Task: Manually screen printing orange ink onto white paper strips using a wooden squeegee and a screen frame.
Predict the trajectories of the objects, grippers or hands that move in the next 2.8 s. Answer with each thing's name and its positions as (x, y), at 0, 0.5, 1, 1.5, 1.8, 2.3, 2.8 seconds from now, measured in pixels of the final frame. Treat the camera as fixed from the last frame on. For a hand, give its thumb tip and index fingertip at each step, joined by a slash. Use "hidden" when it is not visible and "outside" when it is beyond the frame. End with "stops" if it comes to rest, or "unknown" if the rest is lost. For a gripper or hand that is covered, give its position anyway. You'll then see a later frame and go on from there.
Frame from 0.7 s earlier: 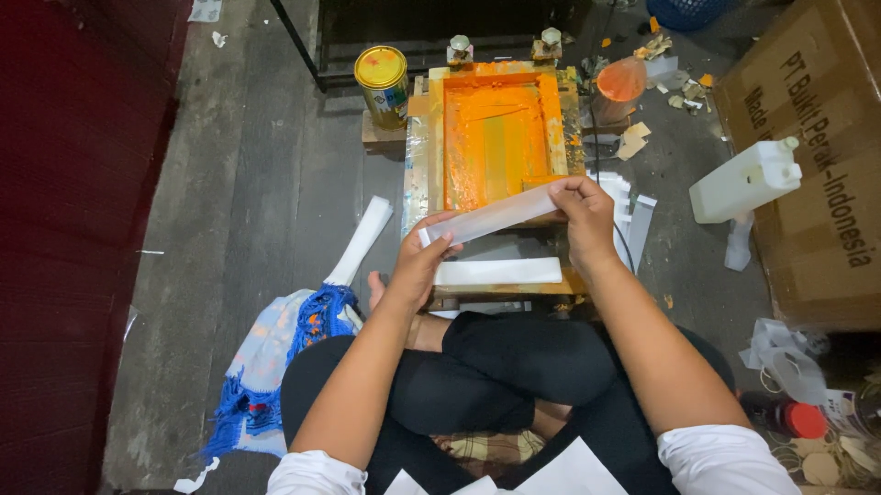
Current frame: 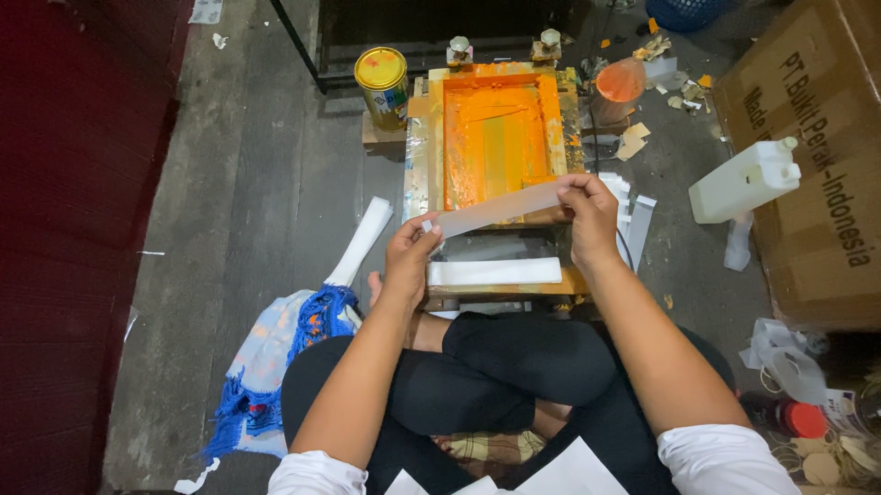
right hand: (560, 190)/(560, 182) (558, 195)/(558, 188) (556, 194)/(556, 187) (576, 199)/(563, 188) (568, 188)/(563, 182) (561, 185)/(567, 168) (528, 207)/(529, 207)

